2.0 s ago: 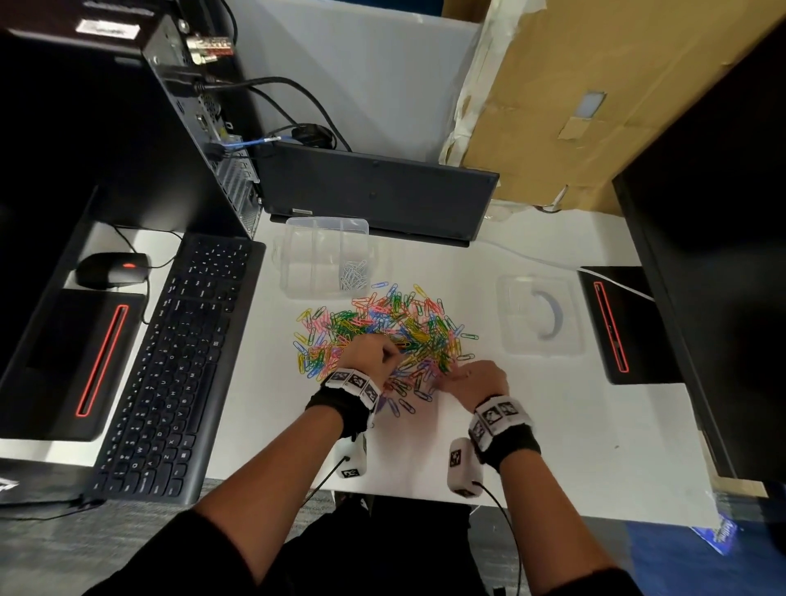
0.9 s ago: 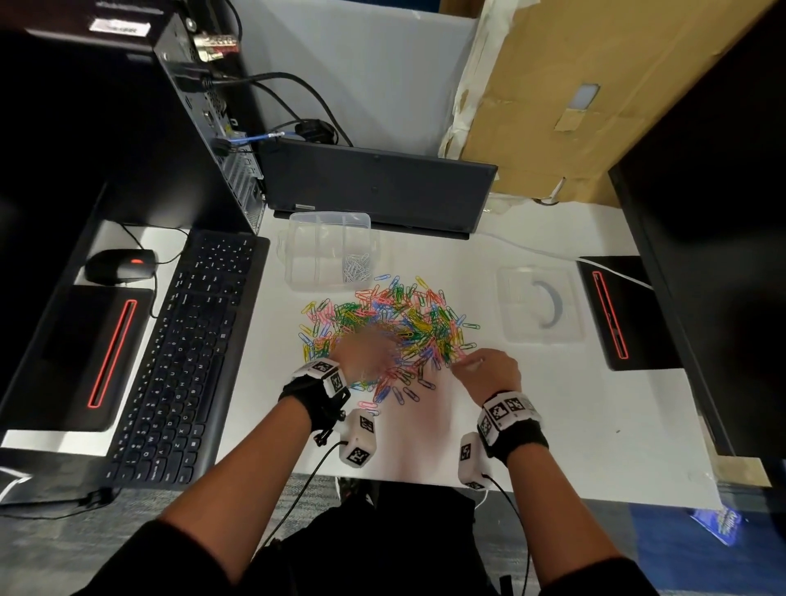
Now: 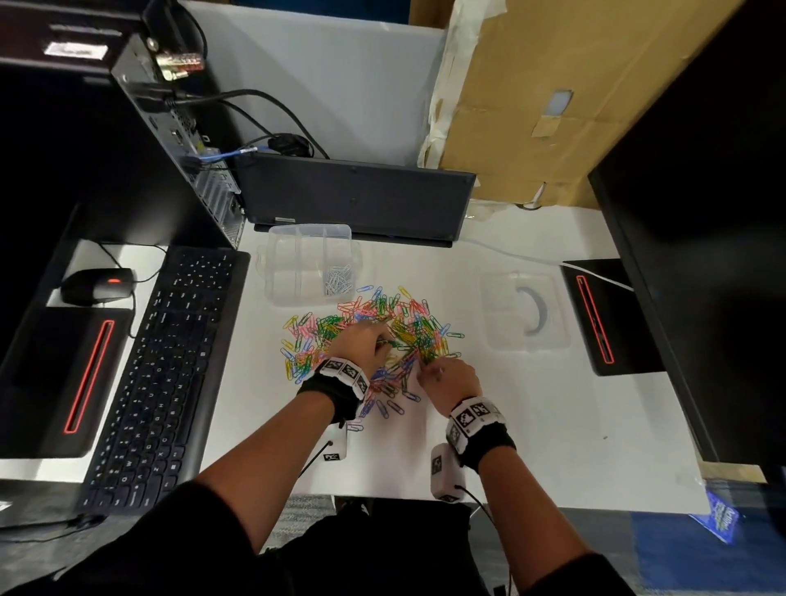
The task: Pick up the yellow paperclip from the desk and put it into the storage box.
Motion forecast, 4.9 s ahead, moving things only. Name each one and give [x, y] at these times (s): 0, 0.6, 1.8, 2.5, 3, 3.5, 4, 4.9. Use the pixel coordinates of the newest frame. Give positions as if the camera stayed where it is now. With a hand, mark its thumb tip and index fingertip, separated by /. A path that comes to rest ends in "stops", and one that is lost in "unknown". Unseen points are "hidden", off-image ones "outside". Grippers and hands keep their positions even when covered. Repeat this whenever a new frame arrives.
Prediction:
bunch of white paperclips: [448, 374] [441, 375] [424, 344] [399, 340] [386, 339] [394, 344] [402, 350] [415, 356]
bunch of white paperclips: hidden [345, 334] [340, 339] [352, 341] [322, 334] [336, 337] [349, 339] hidden
left hand: [390, 343]/[390, 337] [352, 333]/[356, 326] [356, 340]/[348, 341] [365, 341]/[366, 344] [336, 335]/[337, 334] [365, 342]/[370, 344] [356, 343]/[359, 339] [372, 344]/[368, 341]
right hand: [418, 366]/[419, 382] [425, 374]/[430, 371] [416, 308]/[417, 333] [390, 346]/[389, 348] [375, 343]/[376, 342] [393, 346]/[395, 346] [390, 355]/[392, 357] [399, 330]/[397, 339]

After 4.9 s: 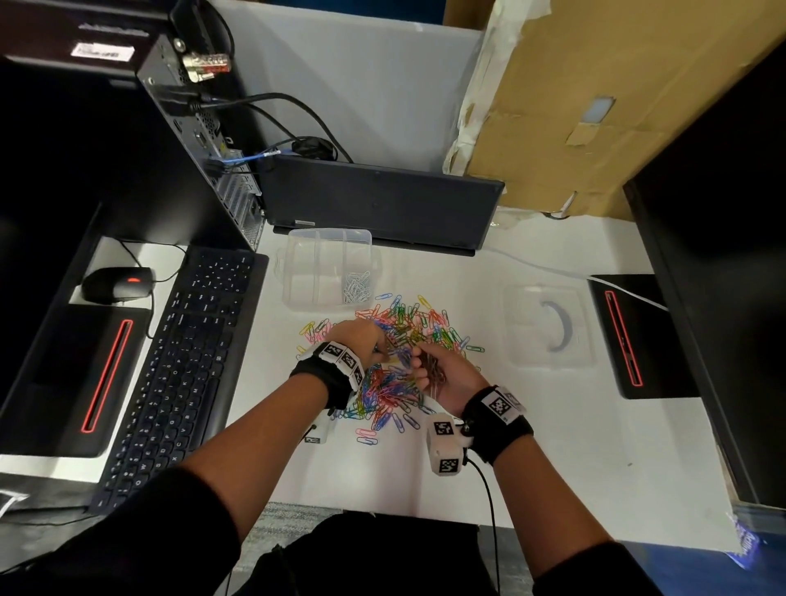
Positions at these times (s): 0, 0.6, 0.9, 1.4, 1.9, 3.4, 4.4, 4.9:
bunch of white paperclips: [434, 371] [397, 338] [430, 341] [398, 345] hidden [402, 361] [388, 367] [381, 370]
bunch of white paperclips: hidden hidden [337, 352] hidden hidden [331, 369] [340, 369] [345, 369]
left hand: [389, 355]/[384, 352] [353, 343]/[346, 352] [355, 344]/[347, 359] [339, 356]/[328, 358] [325, 356]/[330, 373] [342, 374]/[344, 372] [354, 358]/[350, 360] [358, 375]/[356, 370]
right hand: [418, 343]/[416, 353] [383, 340]/[388, 342] [412, 339]/[418, 351] [389, 346]/[392, 347] [399, 354]/[414, 362] [388, 362]/[386, 367] [373, 374]/[380, 371] [373, 376]/[371, 370]

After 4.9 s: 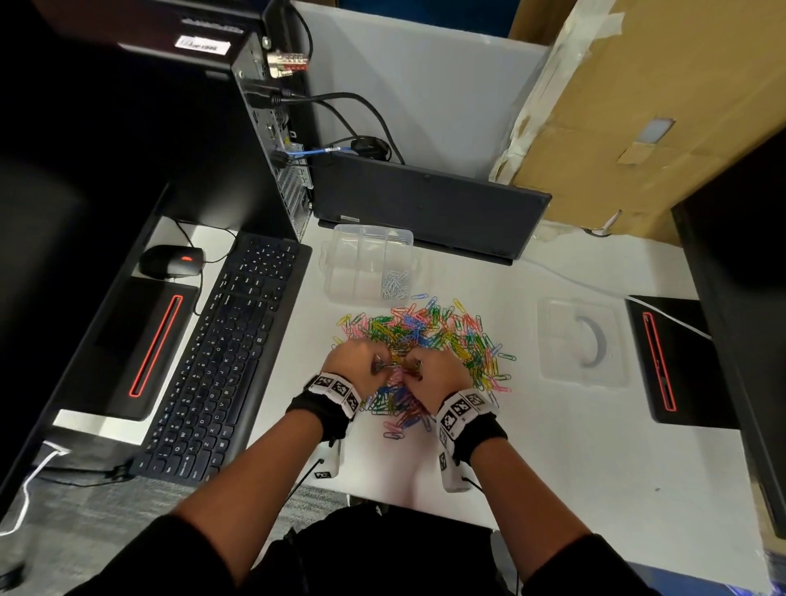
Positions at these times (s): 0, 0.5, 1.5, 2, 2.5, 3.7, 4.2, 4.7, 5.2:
bunch of white paperclips: [414, 367] hidden hidden hidden [472, 357] [487, 357] [475, 359] [459, 355] [442, 350]
bunch of white paperclips: [378, 362] [360, 354] hidden hidden hidden hidden hidden hidden hidden
left hand: [391, 370]/[389, 365] [379, 352]/[376, 357] [327, 334]/[330, 362] [335, 346]/[342, 348] [407, 359]/[415, 349] [398, 344]/[403, 344] [417, 369]/[436, 351] [409, 340]/[409, 337] [379, 355]/[384, 335]
right hand: [405, 372]/[404, 366] [460, 337]/[456, 340] [364, 358]/[365, 324] [418, 359]/[431, 334] [459, 356]/[460, 354] [472, 353]/[473, 356] [457, 357]/[460, 361] [466, 356]/[482, 367] [422, 354]/[425, 353]

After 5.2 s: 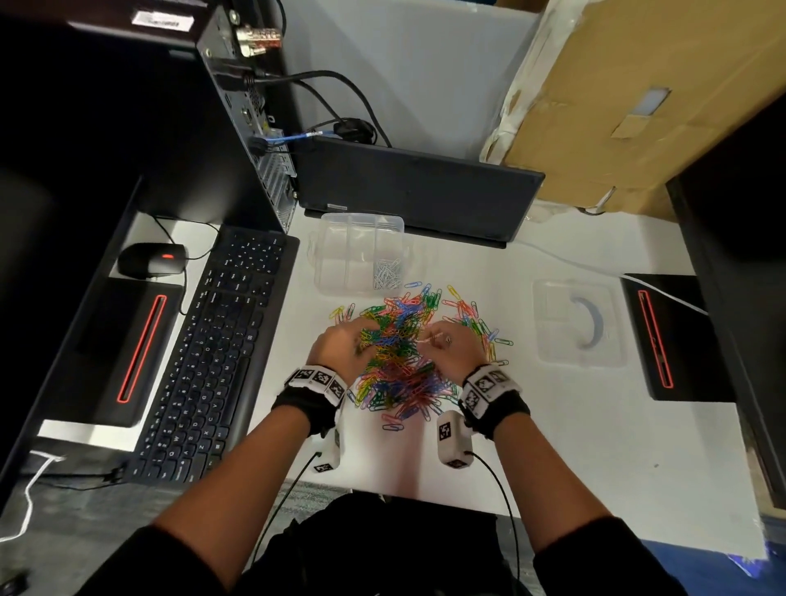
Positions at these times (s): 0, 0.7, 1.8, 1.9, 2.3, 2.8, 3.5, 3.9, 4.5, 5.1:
bunch of white paperclips: [438, 339] [423, 328] hidden hidden hidden hidden [467, 378] [475, 366] [485, 350] [489, 376]
left hand: [374, 347]/[379, 326] [379, 332]/[361, 315] [392, 384]/[388, 354] [393, 373]/[389, 357] [360, 344]/[361, 340] [402, 350]/[401, 329] [373, 339]/[377, 328] [389, 341]/[393, 343] [380, 350]/[380, 346] [369, 334]/[371, 350]
right hand: [418, 344]/[421, 343] [417, 333]/[414, 329] [423, 328]/[429, 345] [433, 331]/[443, 345] [439, 349]/[453, 363] [441, 353]/[458, 376] [463, 361]/[459, 366] [428, 390]/[433, 363] [466, 343]/[468, 361] [476, 377]/[472, 376]

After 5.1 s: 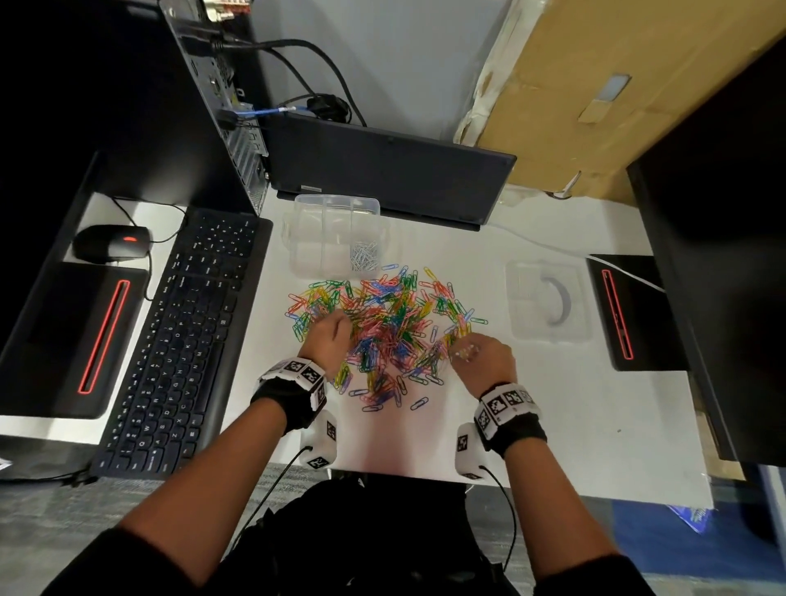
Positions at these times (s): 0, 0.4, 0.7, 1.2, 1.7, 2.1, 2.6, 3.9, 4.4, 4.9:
bunch of white paperclips: [465, 353] hidden hidden hidden [490, 351] [471, 345] [448, 338] hidden [412, 257] [382, 235]
bunch of white paperclips: hidden hidden hidden hidden hidden hidden hidden hidden [307, 313] [326, 262]
left hand: [347, 315]/[349, 331] [377, 329]/[388, 320] [393, 333]/[406, 338] [423, 345]/[421, 347] [403, 332]/[400, 334] [292, 322]/[299, 337] [336, 320]/[328, 316] [298, 313]/[305, 285] [302, 303]/[324, 292] [330, 241]/[343, 242]
right hand: [453, 355]/[450, 354] [434, 362]/[438, 364] [430, 359]/[435, 374] [459, 359]/[469, 363] [474, 329]/[468, 336] [427, 325]/[412, 330] [444, 321]/[428, 326] [390, 317]/[371, 289] [395, 236]/[389, 240] [375, 247]/[368, 236]

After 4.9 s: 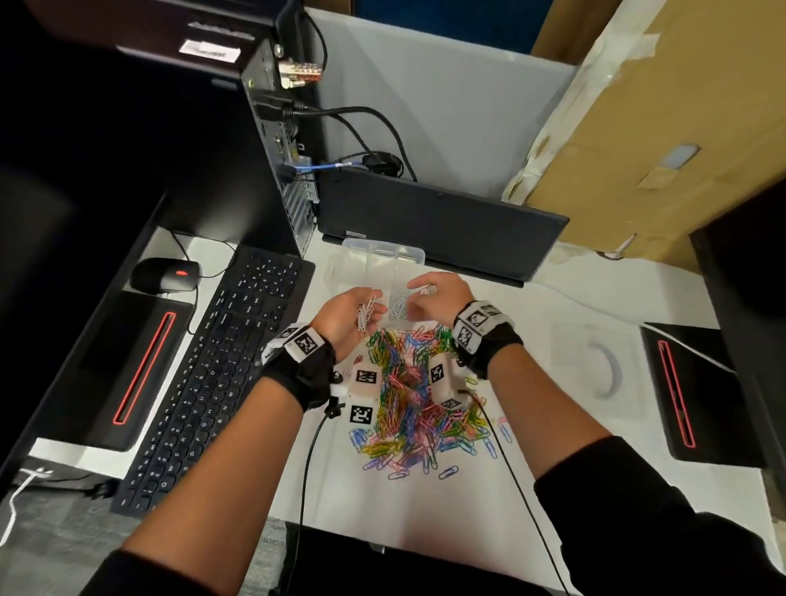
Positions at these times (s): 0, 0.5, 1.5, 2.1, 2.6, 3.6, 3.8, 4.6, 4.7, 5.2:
bunch of white paperclips: [422, 290] [399, 307] hidden hidden hidden hidden hidden hidden hidden hidden
bunch of white paperclips: [365, 315] [379, 311] [405, 303] hidden hidden hidden hidden hidden hidden hidden
left hand: [371, 295]/[383, 295] [379, 297]/[393, 284] [399, 304]/[417, 299] [359, 348]/[366, 341] [361, 358]/[383, 337] [353, 345]/[360, 337] [350, 360]/[366, 351] [361, 369]/[371, 357] [360, 367]/[371, 353] [372, 364]/[379, 348]
right hand: [414, 302]/[408, 289] [410, 305]/[396, 294] [415, 362]/[409, 366] [390, 335]/[393, 336] [398, 341]/[398, 334] [431, 321]/[432, 326] [425, 337]/[431, 343] [472, 347]/[481, 349] [476, 350]/[489, 351] [490, 339]/[494, 340]

